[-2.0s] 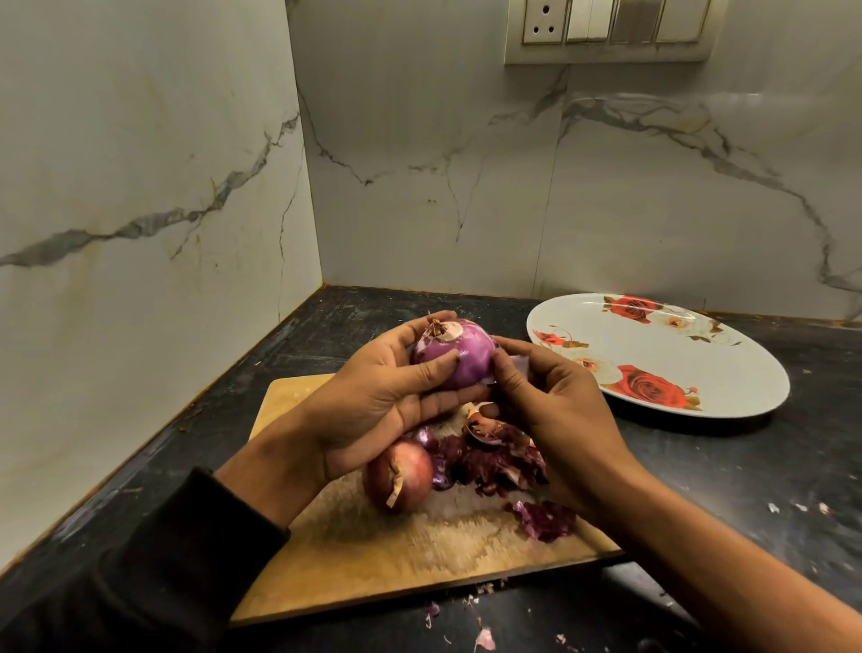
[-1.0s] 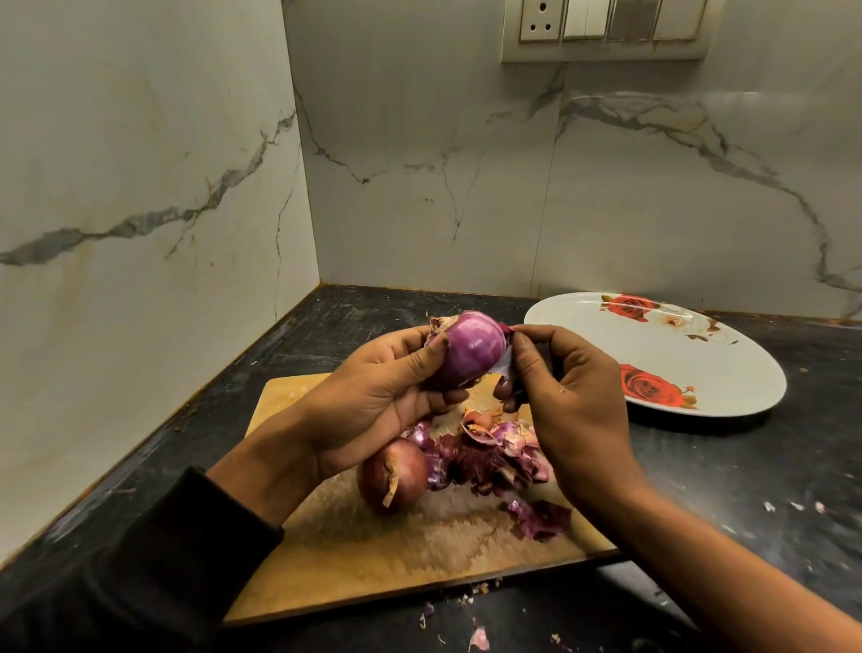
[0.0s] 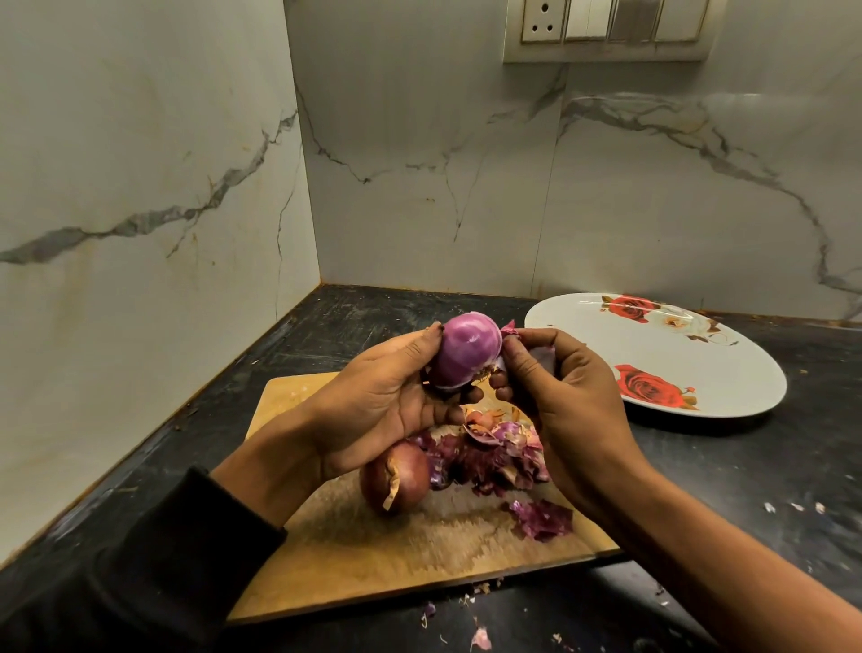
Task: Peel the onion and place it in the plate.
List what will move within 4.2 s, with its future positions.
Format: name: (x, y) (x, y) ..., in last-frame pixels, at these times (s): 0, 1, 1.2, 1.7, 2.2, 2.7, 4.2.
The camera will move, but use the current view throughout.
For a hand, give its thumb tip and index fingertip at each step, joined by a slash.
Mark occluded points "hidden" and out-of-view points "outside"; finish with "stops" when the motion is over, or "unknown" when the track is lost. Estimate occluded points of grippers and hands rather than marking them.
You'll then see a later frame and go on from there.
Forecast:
peeled purple onion: (466, 349) (454, 339) (450, 338) (461, 352) (460, 357) (460, 362) (458, 346)
left hand: (439, 330)/(479, 339) (445, 344)/(460, 329) (441, 351)/(445, 317) (462, 387)/(461, 322) (464, 394)/(465, 324) (464, 399)/(467, 328) (442, 348)/(458, 329)
right hand: (506, 345)/(499, 339) (492, 380)/(469, 381) (480, 378)/(469, 394) (501, 347)/(492, 319) (501, 347)/(482, 327) (497, 342)/(480, 344) (500, 345)/(485, 341)

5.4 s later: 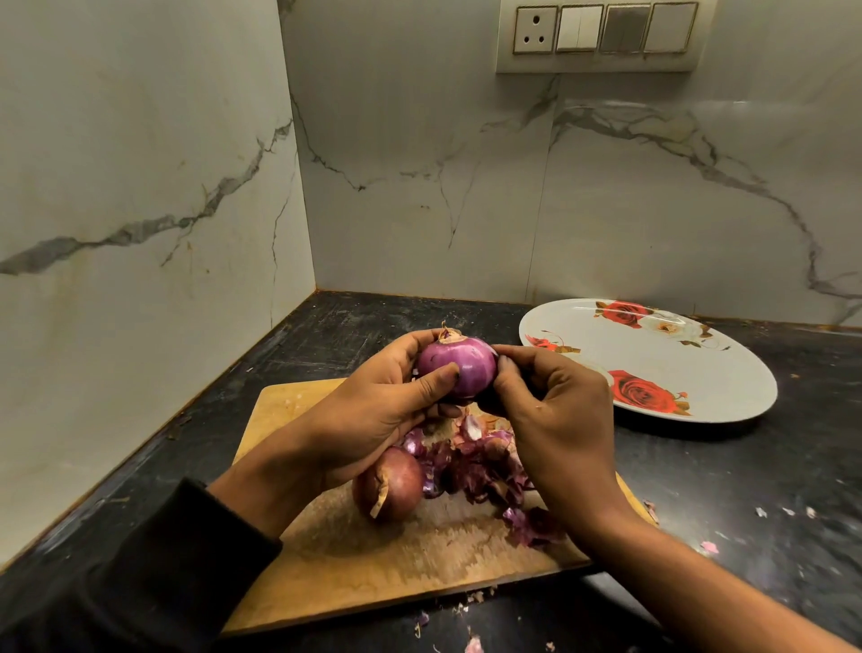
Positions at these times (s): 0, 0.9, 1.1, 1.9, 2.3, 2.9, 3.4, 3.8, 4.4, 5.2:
peeled purple onion: (457, 366) (459, 370) (456, 369) (457, 384) (457, 380) (460, 382) (460, 386) (459, 385) stops
left hand: (452, 376)/(461, 338) (451, 384)/(462, 343) (455, 390)/(463, 337) (461, 410)/(474, 340) (462, 409)/(473, 336) (462, 410)/(470, 339) (463, 415)/(472, 346) (463, 410)/(472, 343) (461, 400)/(474, 337) (459, 400)/(465, 341)
right hand: (497, 362)/(485, 343) (499, 353)/(486, 344) (493, 352)/(480, 341) (489, 365)/(480, 369) (493, 367)/(480, 367) (497, 366)/(491, 372) (494, 367)/(479, 357) (493, 357)/(479, 357) (497, 348)/(494, 352) (491, 350)/(483, 369)

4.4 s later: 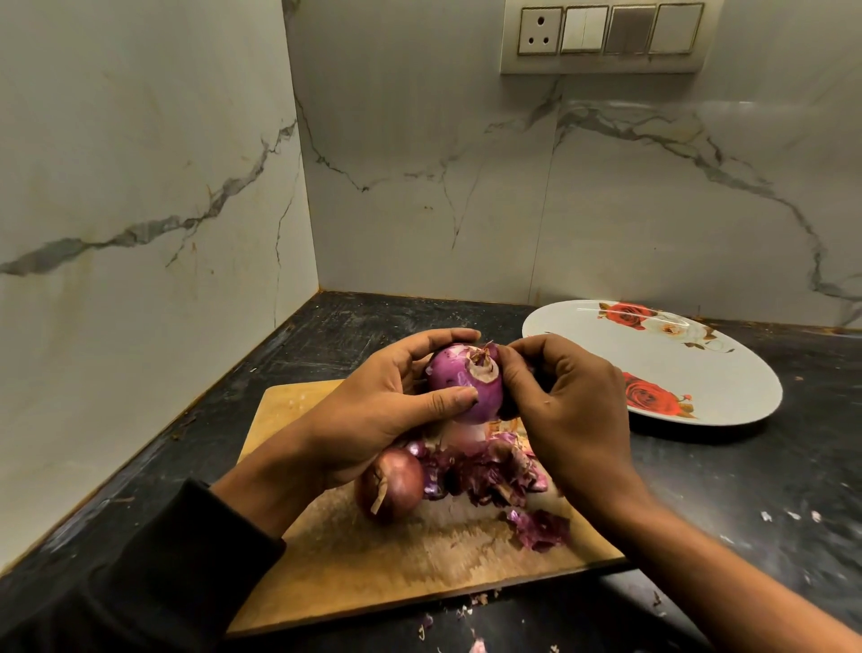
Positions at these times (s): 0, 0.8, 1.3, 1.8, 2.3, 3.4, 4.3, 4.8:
peeled purple onion: (465, 382) (465, 381) (467, 373) (463, 362) (461, 350) (462, 370) stops
large purple piece of onion skin: hidden (521, 372) (522, 367) (523, 363) (524, 371) (479, 447) stops
left hand: (466, 402)/(478, 339) (464, 402)/(469, 343) (459, 391)/(470, 334) (450, 373)/(467, 322) (430, 347)/(460, 323) (454, 384)/(469, 330) (454, 383)/(470, 339) (454, 385)/(467, 331)
right hand: (501, 351)/(498, 354) (496, 352)/(487, 371) (507, 345)/(488, 359) (491, 363)/(482, 354) (501, 374)/(492, 360) (502, 358)/(487, 337) (502, 358)/(489, 347) (509, 351)/(487, 335)

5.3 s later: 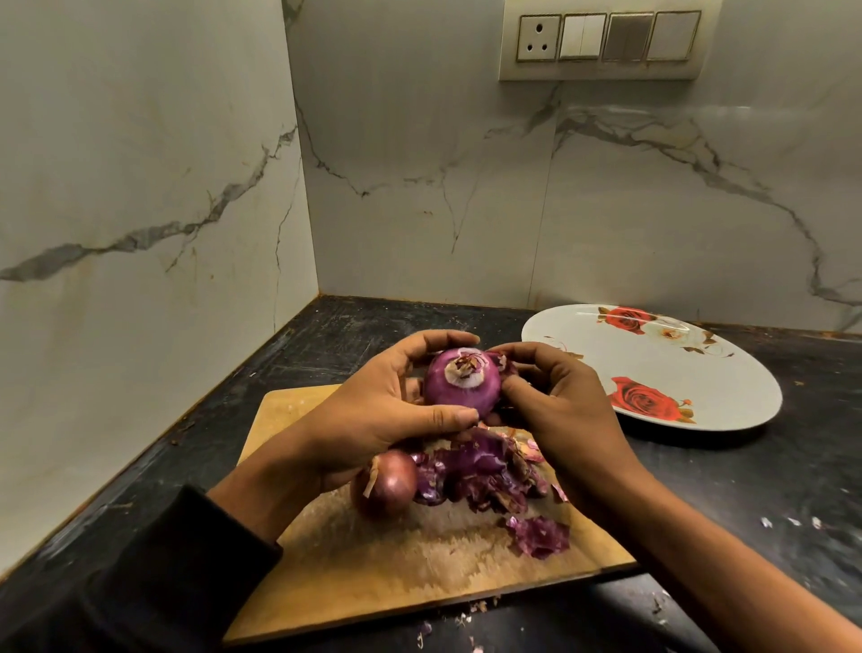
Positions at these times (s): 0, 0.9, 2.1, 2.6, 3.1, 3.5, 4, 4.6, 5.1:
peeled purple onion: (462, 384) (461, 361) (452, 356) (434, 337) (422, 340) (444, 369) (445, 370) (435, 351) (439, 356)
left hand: (465, 414)/(474, 340) (442, 362)/(459, 328) (429, 339)/(457, 337) (394, 314)/(436, 322) (393, 308)/(426, 316) (439, 331)/(454, 345) (445, 340)/(459, 345) (420, 332)/(444, 323) (432, 341)/(450, 329)
right hand: (496, 373)/(484, 355) (465, 394)/(480, 395) (475, 388)/(473, 405) (468, 390)/(459, 400) (435, 448)/(448, 410) (470, 392)/(481, 376) (485, 364)/(487, 405) (472, 399)/(493, 429) (476, 387)/(483, 357)

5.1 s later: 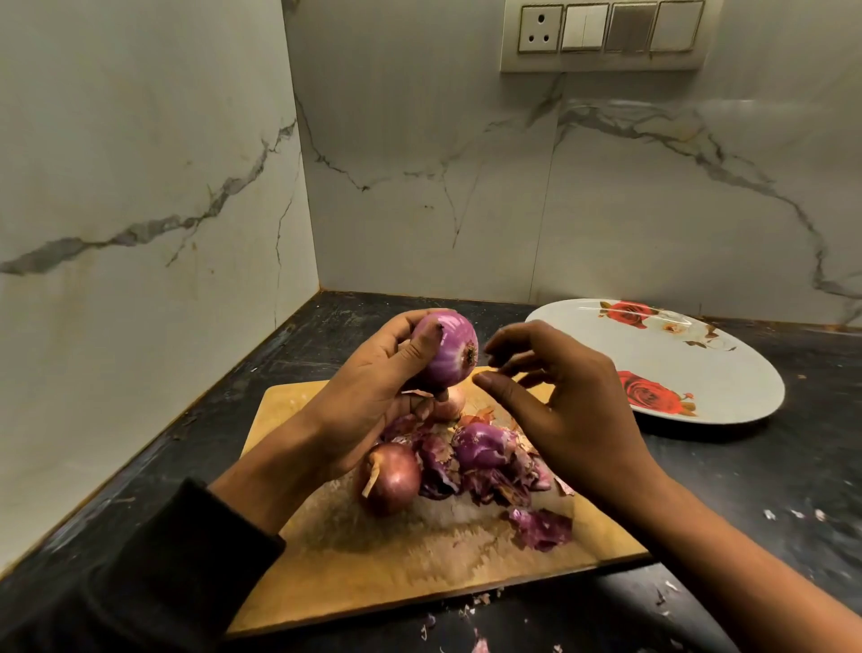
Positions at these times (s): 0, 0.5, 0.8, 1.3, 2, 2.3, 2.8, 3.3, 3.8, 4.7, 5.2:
peeled purple onion: (442, 349) (453, 370) (451, 371) (431, 347) (437, 354) (441, 362) (441, 362) (444, 364) (440, 356) (445, 360) (464, 381)
left hand: (434, 334)/(452, 322) (454, 353)/(466, 338) (447, 338)/(469, 345) (436, 332)/(454, 318) (453, 352)/(440, 300) (460, 360)/(447, 306) (459, 360)/(446, 307) (463, 364)/(447, 307) (455, 361)/(431, 297) (468, 388)/(452, 319) (485, 422)/(475, 339)
right hand: (479, 380)/(485, 350) (474, 385)/(476, 366) (481, 386)/(476, 377) (475, 378)/(474, 367) (485, 377)/(476, 367) (476, 373)/(473, 354) (480, 370)/(473, 355) (488, 358)/(483, 363) (493, 383)/(486, 367) (502, 348)/(504, 386) (489, 362)/(494, 353)

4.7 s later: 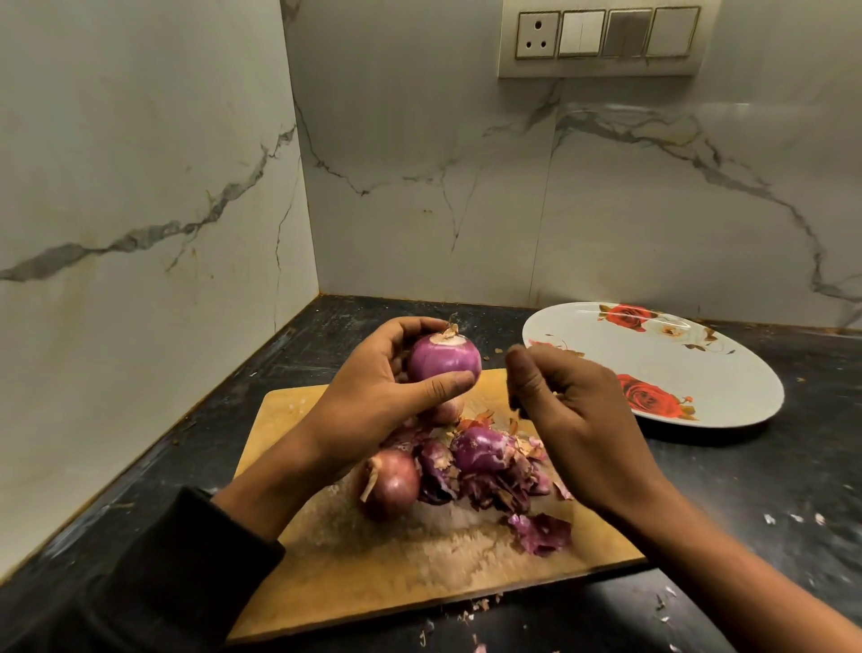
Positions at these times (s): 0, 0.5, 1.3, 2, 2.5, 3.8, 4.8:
peeled purple onion: (443, 365) (462, 385) (454, 368) (452, 373) (447, 374) (430, 350) (444, 377)
left hand: (465, 392)/(450, 323) (483, 426)/(473, 343) (462, 383)/(459, 326) (485, 414)/(475, 334) (489, 423)/(473, 338) (415, 322)/(443, 307) (436, 333)/(474, 339)
right hand: (499, 353)/(501, 390) (486, 366)/(491, 358) (480, 358)/(482, 341) (487, 360)/(489, 366) (481, 356)/(471, 379) (471, 381)/(457, 366) (474, 376)/(472, 363)

